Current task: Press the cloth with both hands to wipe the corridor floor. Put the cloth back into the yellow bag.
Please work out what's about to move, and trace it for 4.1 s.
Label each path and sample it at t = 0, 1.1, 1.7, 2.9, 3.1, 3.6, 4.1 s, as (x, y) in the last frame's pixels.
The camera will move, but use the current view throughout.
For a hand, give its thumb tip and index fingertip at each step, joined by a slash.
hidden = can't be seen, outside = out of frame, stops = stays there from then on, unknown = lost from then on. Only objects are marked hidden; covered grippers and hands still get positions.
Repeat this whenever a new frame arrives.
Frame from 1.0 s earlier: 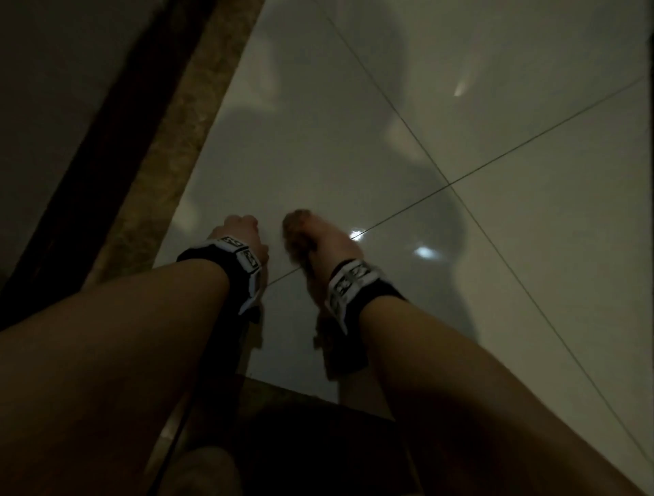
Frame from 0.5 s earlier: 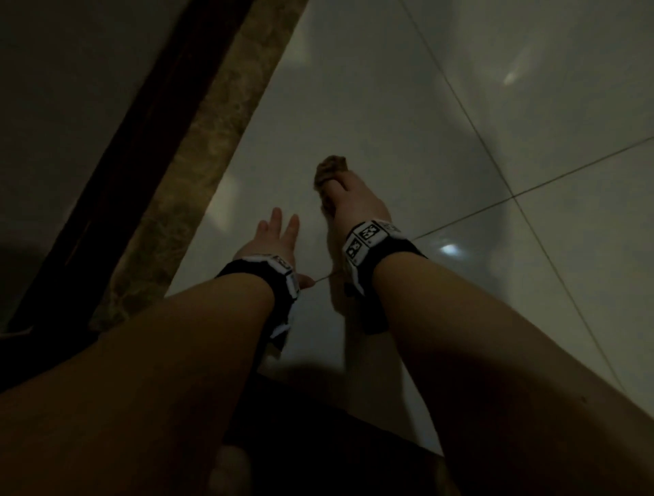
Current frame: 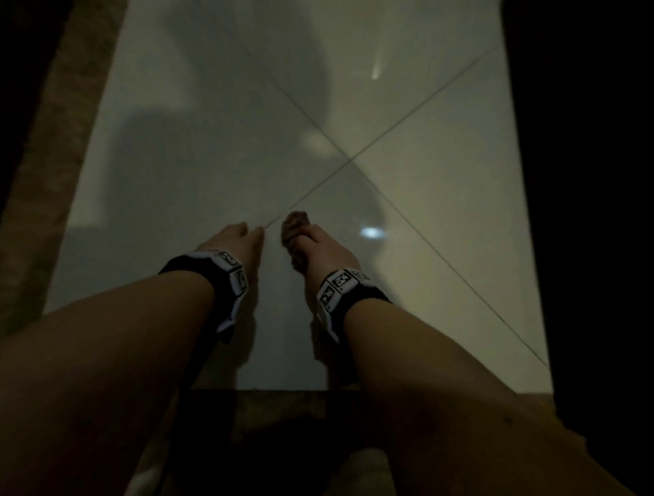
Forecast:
crumpled brown cloth: (294, 229) (463, 350) (339, 211) outside hidden hidden hidden
left hand: (259, 262)/(253, 229) (388, 319)/(394, 303) (300, 228)/(313, 186) outside unknown
right hand: (294, 252)/(285, 240) (439, 379)/(454, 349) (327, 205)/(342, 213) outside unknown

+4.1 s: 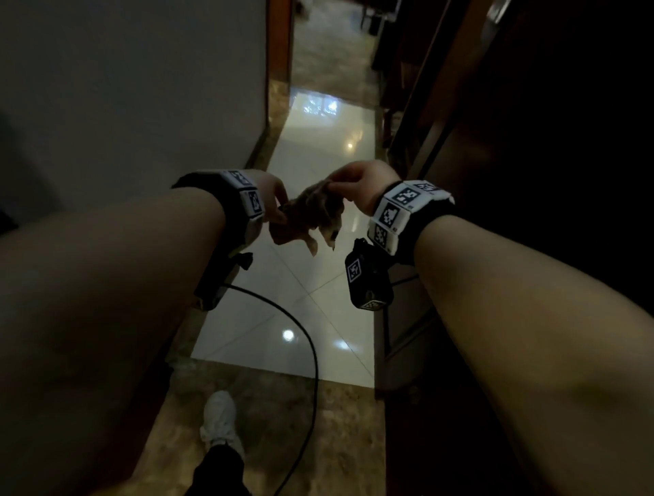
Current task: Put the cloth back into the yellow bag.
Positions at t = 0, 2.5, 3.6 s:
crumpled brown cloth: (312, 213) hidden outside

